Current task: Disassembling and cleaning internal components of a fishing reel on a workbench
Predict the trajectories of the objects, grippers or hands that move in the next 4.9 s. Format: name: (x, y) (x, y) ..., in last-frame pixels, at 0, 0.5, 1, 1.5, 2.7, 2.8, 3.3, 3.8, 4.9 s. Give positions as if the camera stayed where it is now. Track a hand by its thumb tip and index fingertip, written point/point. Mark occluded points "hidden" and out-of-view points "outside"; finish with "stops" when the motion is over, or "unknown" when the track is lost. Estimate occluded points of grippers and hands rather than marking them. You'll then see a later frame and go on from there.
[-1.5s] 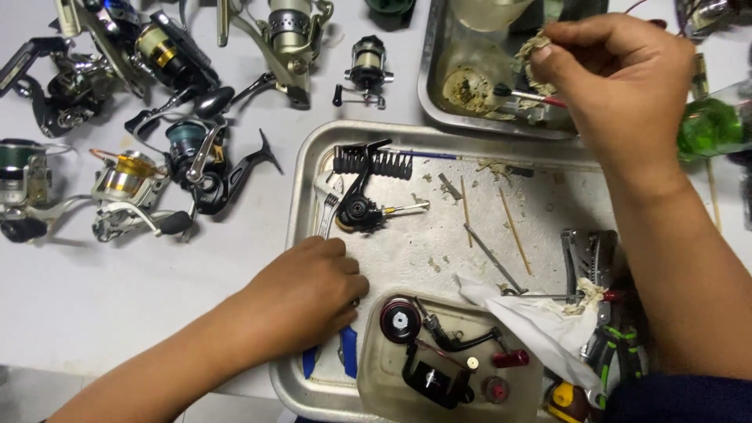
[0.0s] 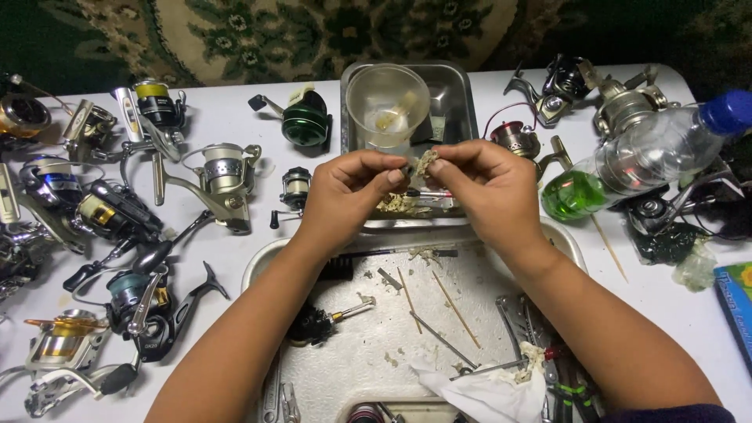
small dark metal bushing: (408, 172) (409, 175) (411, 179) (413, 183) stops
small soiled tissue scrap: (425, 163) (412, 177) (415, 179) (416, 187) hidden hidden hidden hidden hidden
left hand: (400, 174)/(402, 160) (410, 179)/(410, 161) (405, 183)/(409, 168) (412, 190)/(412, 177) (408, 184)/(412, 173) (409, 184)/(412, 173) (415, 190)/(407, 176) (409, 187)/(409, 169) (413, 187)/(413, 171)
right hand: (434, 166)/(434, 151) (413, 181)/(412, 172) (414, 190)/(415, 181) (416, 191)/(417, 181) (417, 187)/(414, 183) (415, 185)/(414, 181) (418, 184)/(413, 183) (420, 181)/(413, 174) (427, 194)/(423, 184)

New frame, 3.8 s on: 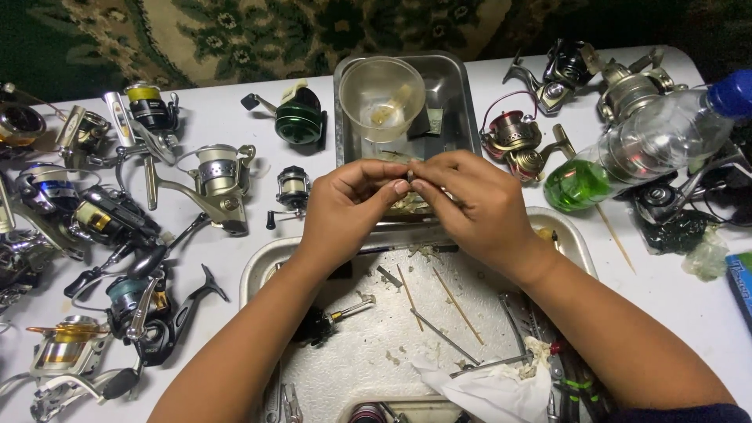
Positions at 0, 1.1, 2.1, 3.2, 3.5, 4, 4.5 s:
small dark metal bushing: (410, 175) (413, 180) (412, 184) (394, 167) (398, 170) stops
small soiled tissue scrap: hidden hidden (416, 189) (424, 182) (426, 177) (434, 165) (435, 172)
left hand: (405, 183)/(405, 164) (409, 183)/(409, 166) (409, 187)/(411, 172) (383, 168)/(394, 154) (387, 170)/(398, 157) (389, 174)/(399, 159) (391, 179)/(400, 162)
right hand: (416, 176)/(408, 169) (424, 190)/(419, 180) (415, 198)/(418, 187) (436, 178)/(429, 166) (436, 171)/(425, 163) (437, 174)/(434, 156) (431, 178)/(439, 169)

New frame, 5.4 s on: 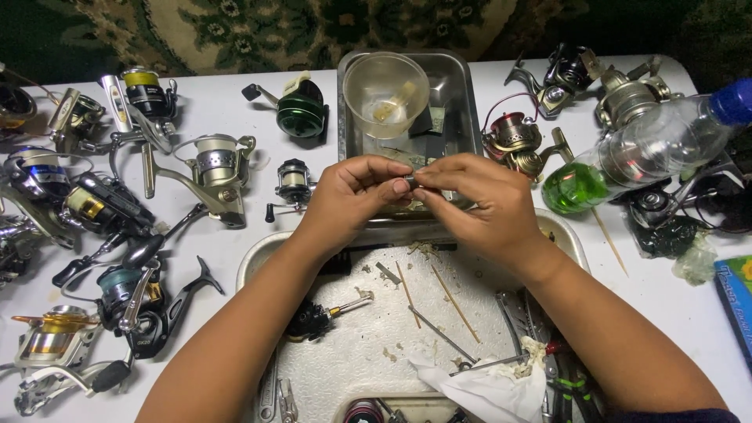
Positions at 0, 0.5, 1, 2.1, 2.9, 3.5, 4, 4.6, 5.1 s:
left hand: (407, 185)/(410, 170) (408, 187)/(412, 172) (403, 180)/(407, 163) (398, 174)/(401, 156) (403, 179)/(406, 157) (406, 186)/(421, 172) (411, 182)/(411, 164) (407, 190)/(414, 187) (411, 185)/(414, 179)
right hand: (420, 188)/(417, 182) (427, 189)/(417, 186) (423, 181)/(420, 176) (411, 193)/(414, 181) (424, 179)/(417, 173) (431, 185)/(422, 189) (430, 181)/(430, 165) (423, 188)/(424, 199) (425, 185)/(427, 177)

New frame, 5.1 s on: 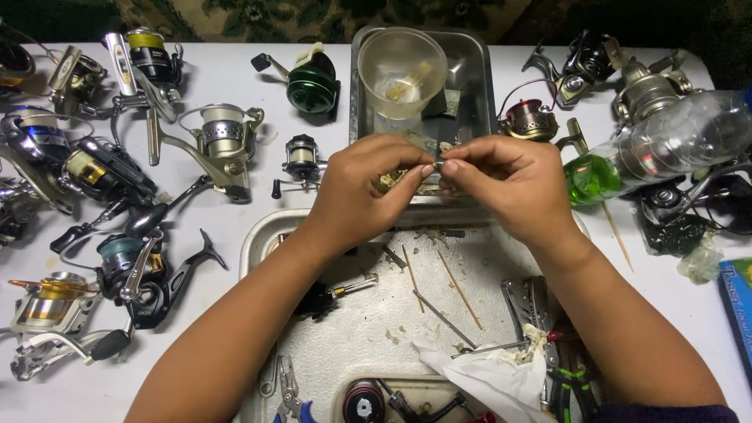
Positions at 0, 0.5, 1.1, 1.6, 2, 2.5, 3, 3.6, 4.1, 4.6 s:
small dark metal bushing: (437, 167) (434, 168) (438, 156) (430, 161) (431, 164) (415, 148) (408, 144) (451, 160) (464, 155) (444, 174)
small soiled tissue scrap: hidden hidden (430, 171) (437, 169) (450, 167) (467, 164) (441, 312) stops
left hand: (429, 168)/(433, 162) (424, 166)/(433, 163) (429, 172)/(427, 148) (425, 169)/(426, 148) (428, 174)/(426, 152) (415, 159)/(415, 139) (402, 146)/(412, 139) (427, 170)/(439, 157) (431, 161)/(443, 133) (440, 170)/(440, 169)
right hand: (443, 169)/(445, 161) (444, 173)/(444, 169) (449, 161)/(446, 146) (443, 165)/(445, 139) (441, 165)/(440, 159) (450, 160)/(451, 161) (431, 235)/(427, 238) (463, 161)/(455, 154) (481, 148)/(462, 143) (451, 171)/(443, 157)

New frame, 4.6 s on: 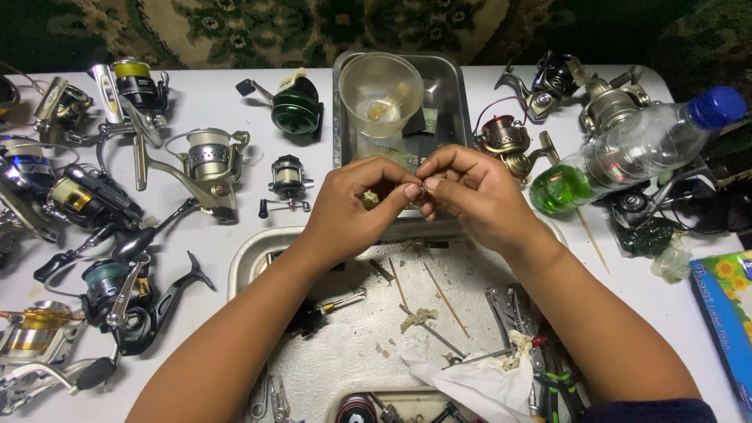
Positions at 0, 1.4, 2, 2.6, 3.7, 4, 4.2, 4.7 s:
small dark metal bushing: (423, 188) (411, 178) (412, 178) (414, 177) (411, 184) (414, 178) stops
left hand: (417, 184)/(418, 183) (404, 177)/(406, 157) (401, 176)/(406, 169) (408, 180)/(410, 170) (410, 178)/(410, 171) (408, 171)/(411, 166) (405, 171)/(412, 165) (414, 192)/(418, 163)
right hand: (430, 184)/(421, 172) (413, 192)/(408, 172) (433, 171)/(421, 168) (419, 183)/(416, 175) (412, 187)/(410, 182) (419, 180)/(414, 172) (417, 180)/(414, 173) (424, 180)/(421, 171)

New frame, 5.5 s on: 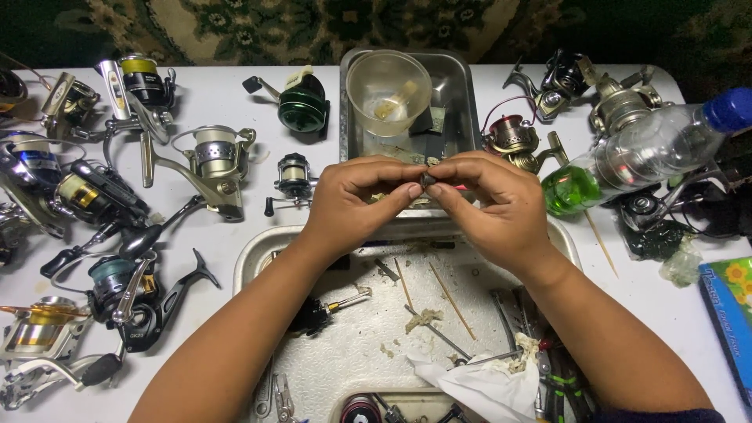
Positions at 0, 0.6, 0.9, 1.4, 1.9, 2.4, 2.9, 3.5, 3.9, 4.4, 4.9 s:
small dark metal bushing: (427, 180) (426, 177) (427, 174) (425, 174) (421, 188) (396, 193) (406, 227) (416, 260) (422, 279) (508, 182) (479, 165)
black reel body with metal shaft: (310, 315) (310, 315) (310, 315) (310, 315) (310, 315) (310, 315) (310, 315) (310, 315) (306, 314) (382, 246) (378, 224)
left hand: (419, 187)/(423, 169) (415, 186)/(417, 174) (418, 185)/(419, 174) (416, 181)/(422, 160) (419, 186)/(424, 175) (395, 200)/(404, 180) (373, 292)/(382, 294) (332, 353)/(327, 294) (320, 333)/(307, 288) (370, 263)/(404, 215) (375, 226)/(406, 207)
right hand: (433, 183)/(432, 172) (430, 177)/(431, 168) (437, 174)/(430, 175) (438, 172)/(422, 185) (426, 188)/(422, 190) (418, 180)/(422, 190) (375, 329)/(360, 304) (425, 288)/(421, 259) (427, 290)/(421, 266) (512, 186)/(513, 165) (482, 172)/(475, 149)

